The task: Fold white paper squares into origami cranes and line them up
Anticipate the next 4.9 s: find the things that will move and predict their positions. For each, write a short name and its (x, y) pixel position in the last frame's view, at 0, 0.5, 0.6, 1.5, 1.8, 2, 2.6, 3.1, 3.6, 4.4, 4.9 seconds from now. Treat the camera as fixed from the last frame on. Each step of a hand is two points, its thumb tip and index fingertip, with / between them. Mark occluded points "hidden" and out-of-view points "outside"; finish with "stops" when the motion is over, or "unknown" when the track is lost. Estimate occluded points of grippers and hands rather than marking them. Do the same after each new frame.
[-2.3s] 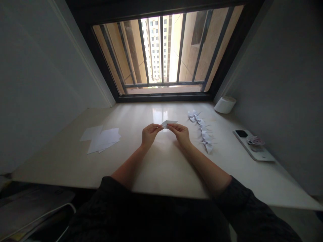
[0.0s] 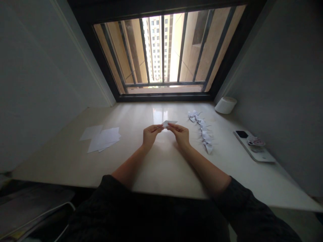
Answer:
left hand: (163, 129)/(162, 125) (163, 129)/(162, 126) (163, 129)/(162, 126) (164, 128)/(162, 125) (164, 129)/(162, 125) (164, 129)/(162, 125) (165, 130)/(166, 132) (166, 130)/(167, 133) (166, 130)/(166, 130) (163, 127)/(157, 119) (163, 128)/(164, 127)

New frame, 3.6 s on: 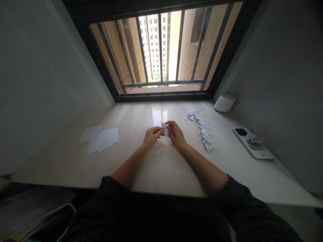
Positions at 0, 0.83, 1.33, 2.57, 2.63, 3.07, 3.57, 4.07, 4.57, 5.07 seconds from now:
partly folded white origami paper: (165, 129) (161, 126) stops
left hand: (164, 129)/(165, 130) (162, 127)/(155, 119) (162, 128)/(162, 127) (162, 128)/(162, 127) stops

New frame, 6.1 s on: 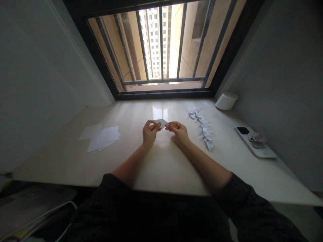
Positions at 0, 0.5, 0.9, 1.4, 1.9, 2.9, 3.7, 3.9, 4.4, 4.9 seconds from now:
left hand: (161, 124)/(157, 125) (163, 125)/(159, 126) (159, 123)/(154, 125) (157, 123)/(154, 123) (162, 125)/(160, 119) (162, 126)/(160, 124) (162, 127)/(162, 125) (162, 126)/(162, 125) stops

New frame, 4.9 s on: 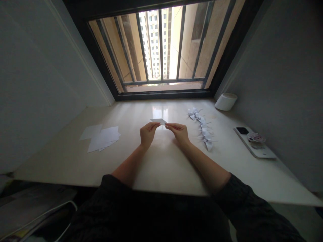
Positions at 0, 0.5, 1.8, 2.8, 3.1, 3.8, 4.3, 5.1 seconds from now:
left hand: (160, 125)/(160, 124) (160, 125)/(160, 123) (160, 125)/(159, 122) (161, 125)/(154, 128) (159, 124)/(152, 127) (157, 124)/(155, 125) (160, 127)/(160, 122) (161, 126)/(161, 122)

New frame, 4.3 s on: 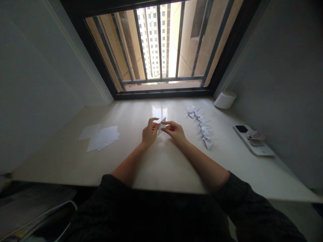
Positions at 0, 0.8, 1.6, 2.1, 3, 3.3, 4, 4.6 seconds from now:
partly folded white origami paper: (162, 125) (163, 125) (165, 124) (166, 123) (166, 122) stops
right hand: (163, 129)/(162, 124) (163, 129)/(162, 122) (166, 125)/(166, 125) (166, 126)/(166, 125) (166, 125)/(166, 123) stops

